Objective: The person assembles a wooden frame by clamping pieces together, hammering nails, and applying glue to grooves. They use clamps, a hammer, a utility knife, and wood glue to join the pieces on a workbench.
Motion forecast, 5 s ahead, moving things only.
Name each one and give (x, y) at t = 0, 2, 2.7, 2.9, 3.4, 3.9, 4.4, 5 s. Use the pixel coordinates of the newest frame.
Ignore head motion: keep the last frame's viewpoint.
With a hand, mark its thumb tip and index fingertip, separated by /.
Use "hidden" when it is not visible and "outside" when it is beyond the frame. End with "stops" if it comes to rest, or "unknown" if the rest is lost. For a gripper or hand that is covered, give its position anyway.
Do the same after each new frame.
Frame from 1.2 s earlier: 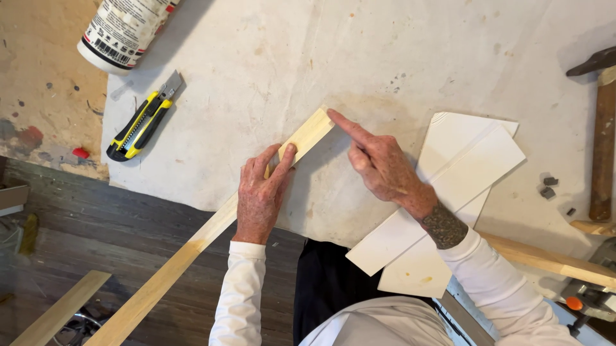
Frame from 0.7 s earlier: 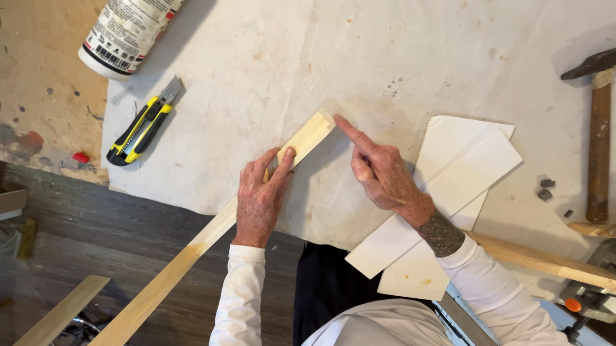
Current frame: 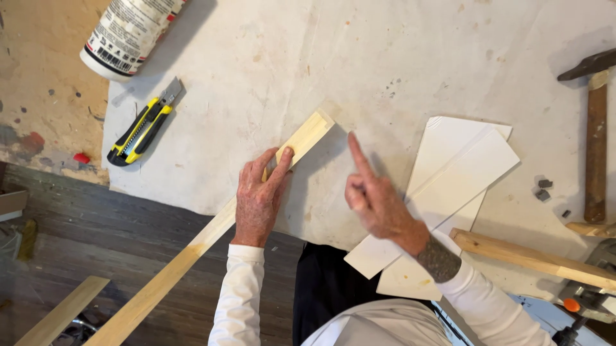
L-shaped wooden frame half: (196, 248) (481, 262) (486, 240) (496, 239) (522, 244) stops
right hand: (348, 192)/(349, 141) outside (576, 285)/(611, 255) (587, 322)/(610, 294) (490, 307)/(484, 283) (441, 315)/(447, 295) outside outside

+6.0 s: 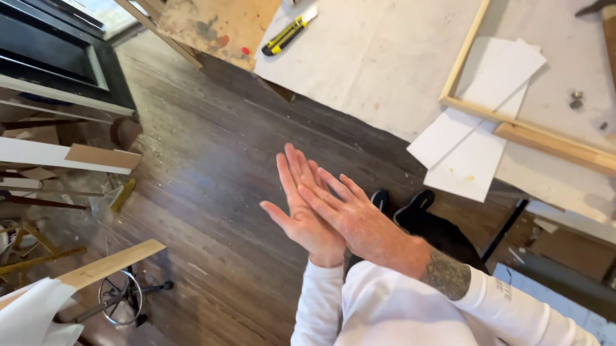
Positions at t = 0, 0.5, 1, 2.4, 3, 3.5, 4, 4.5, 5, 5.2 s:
L-shaped wooden frame half: (549, 132) (549, 132) (549, 132) (549, 132) (549, 132) (549, 132) (553, 157) (562, 157) (575, 155) (578, 156)
loose wooden strip with tapered end: (577, 152) (577, 152) (577, 152) (577, 152) (577, 152) (577, 152) (589, 175) (615, 185) outside outside
black clamp screw handle: outside outside outside outside outside outside outside outside (591, 277) (585, 278)
left hand: (259, 209)/(276, 160) (290, 187)/(309, 140) (470, 101)/(478, 69) outside outside outside outside outside outside outside
right hand: (331, 222)/(302, 195) (330, 254)/(314, 194) (488, 249)/(467, 207) outside outside outside outside outside (587, 282)/(603, 276) (598, 279)/(580, 269)

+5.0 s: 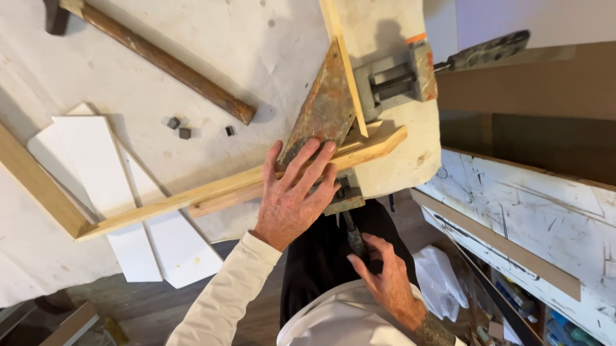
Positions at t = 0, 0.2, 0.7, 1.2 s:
right hand: (354, 263)/(367, 237) (362, 249)/(353, 239) (366, 252)/(353, 242) (332, 248)/(346, 231)

